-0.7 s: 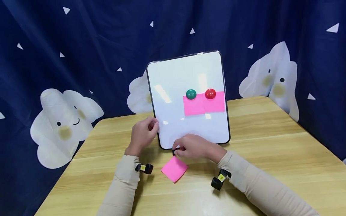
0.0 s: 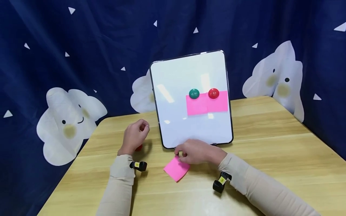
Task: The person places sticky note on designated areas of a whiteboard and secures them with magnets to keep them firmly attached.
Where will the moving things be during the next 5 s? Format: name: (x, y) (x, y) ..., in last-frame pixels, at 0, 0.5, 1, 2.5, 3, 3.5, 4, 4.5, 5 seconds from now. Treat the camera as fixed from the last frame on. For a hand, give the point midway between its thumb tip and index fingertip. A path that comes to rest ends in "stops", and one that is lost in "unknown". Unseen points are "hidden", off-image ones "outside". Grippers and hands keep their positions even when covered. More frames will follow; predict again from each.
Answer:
pink sticky note: (177, 169) (177, 169) (177, 168) (176, 168) (177, 168) (176, 166) (173, 165) (171, 158) (171, 157)
left hand: (147, 127) (142, 133) (138, 137) (138, 145) stops
right hand: (176, 159) (177, 161) (176, 164) (178, 163) (179, 162) (178, 159) (173, 156) (173, 153) (174, 152)

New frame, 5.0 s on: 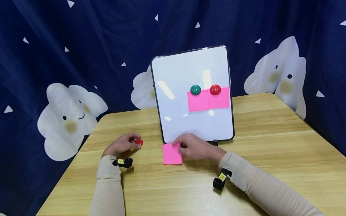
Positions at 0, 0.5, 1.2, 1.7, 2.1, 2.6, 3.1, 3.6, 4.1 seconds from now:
pink sticky note: (172, 154) (172, 152) (173, 145) (174, 131) (175, 123) (176, 112) (177, 109) (177, 106) (176, 104)
right hand: (175, 149) (174, 147) (176, 140) (178, 127) (180, 119) (183, 109) (183, 105) (180, 104) (180, 103)

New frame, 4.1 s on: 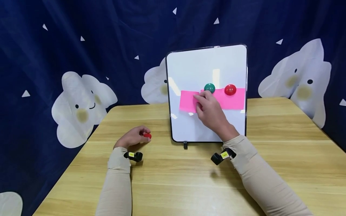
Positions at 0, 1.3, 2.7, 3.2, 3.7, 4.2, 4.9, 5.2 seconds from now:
red round magnet: (147, 136) (147, 135) (148, 124) (151, 122) (152, 119) (155, 115) (157, 111) (159, 109)
left hand: (149, 137) (148, 137) (148, 126) (151, 123) (154, 119) (157, 116) (157, 110) (159, 109)

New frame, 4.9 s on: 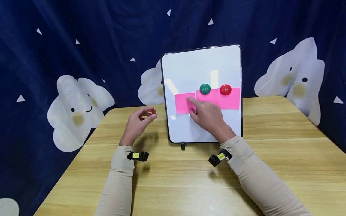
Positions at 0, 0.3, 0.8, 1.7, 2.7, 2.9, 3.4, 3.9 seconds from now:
red round magnet: (154, 112) (155, 110) (163, 106) (177, 98) (183, 96) stops
left hand: (153, 112) (155, 110) (164, 106) (179, 97) (185, 95) stops

